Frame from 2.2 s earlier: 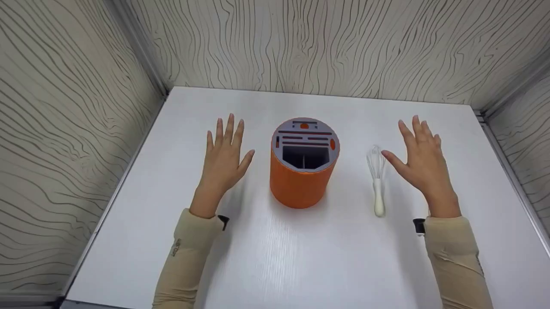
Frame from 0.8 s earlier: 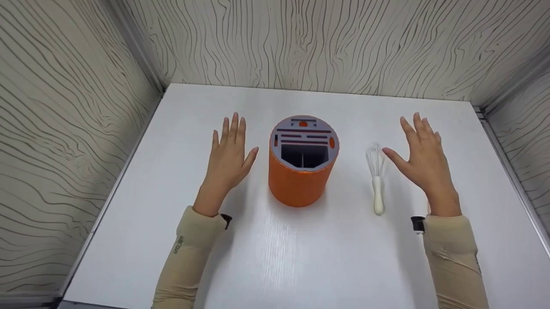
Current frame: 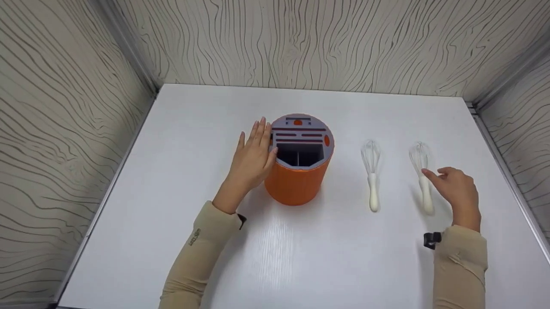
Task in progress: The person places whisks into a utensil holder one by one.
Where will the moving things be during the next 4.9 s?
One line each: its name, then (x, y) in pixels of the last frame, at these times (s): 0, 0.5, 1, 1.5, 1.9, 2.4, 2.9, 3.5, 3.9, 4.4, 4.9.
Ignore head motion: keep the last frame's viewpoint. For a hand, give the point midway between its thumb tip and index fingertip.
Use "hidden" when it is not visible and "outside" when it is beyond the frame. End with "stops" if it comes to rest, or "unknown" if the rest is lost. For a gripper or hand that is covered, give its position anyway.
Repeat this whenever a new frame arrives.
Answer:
white wire whisk: (423, 176) (423, 178) (423, 178) (427, 179) (429, 180) (430, 180) (434, 180) (435, 175) (431, 169) (425, 164) (424, 160)
right hand: (437, 178) (431, 197) (427, 199) (426, 199) (429, 199) (429, 199) (433, 198) (433, 193) (427, 188) (422, 184) (421, 180)

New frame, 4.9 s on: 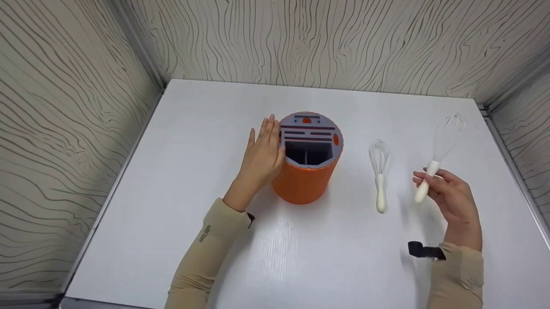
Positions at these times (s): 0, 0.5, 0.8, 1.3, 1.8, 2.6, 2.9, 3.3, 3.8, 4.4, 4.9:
white wire whisk: (435, 161) (434, 158) (436, 156) (435, 155) (430, 152) (426, 149) (420, 147) (411, 146) (399, 144) (391, 143) (387, 142)
right hand: (431, 181) (429, 179) (430, 176) (429, 174) (424, 172) (418, 168) (413, 167) (403, 166) (393, 164) (384, 164) (380, 162)

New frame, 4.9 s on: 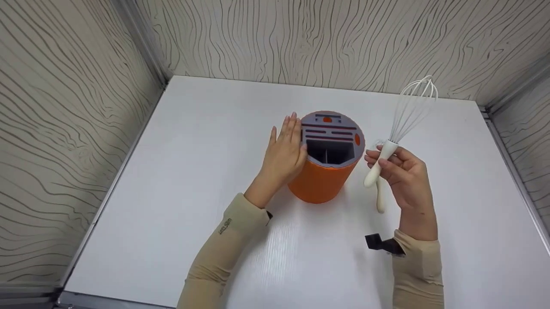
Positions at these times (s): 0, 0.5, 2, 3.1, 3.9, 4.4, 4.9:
white wire whisk: (392, 142) (381, 138) (346, 117) (337, 133) (334, 136) stops
right hand: (385, 162) (374, 160) (339, 137) (337, 135) (340, 130) stops

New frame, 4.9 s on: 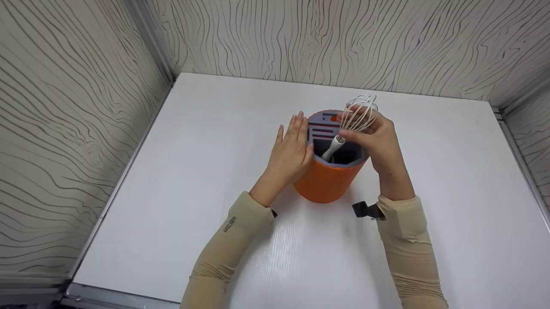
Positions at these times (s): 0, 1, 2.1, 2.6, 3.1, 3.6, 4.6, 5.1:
white wire whisk: (340, 137) (334, 145) (328, 151) (328, 155) stops
right hand: (350, 129) (345, 131) (342, 135) (341, 135) (341, 136) (341, 136) (368, 135) (397, 134)

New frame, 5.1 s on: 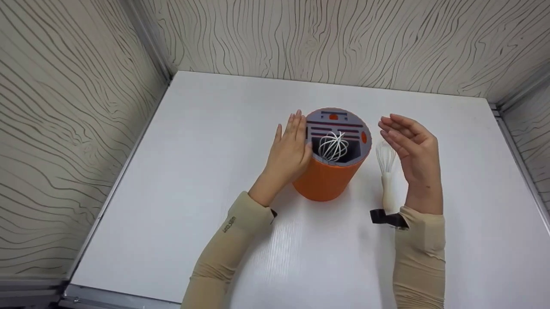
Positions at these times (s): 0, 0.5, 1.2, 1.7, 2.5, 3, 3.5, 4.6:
right hand: (396, 132) (411, 140) (417, 156) (419, 170) (410, 186) (403, 192) (396, 192) (392, 197)

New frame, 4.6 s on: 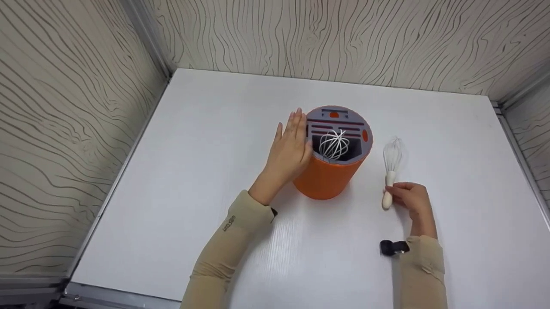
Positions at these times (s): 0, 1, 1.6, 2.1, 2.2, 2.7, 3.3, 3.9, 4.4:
white wire whisk: (391, 172) (401, 171) (405, 172) (407, 173) (407, 173) (407, 174) (411, 173) (410, 171) (412, 167)
right hand: (393, 195) (402, 191) (403, 192) (403, 192) (404, 192) (404, 192) (405, 192) (404, 191) (405, 186)

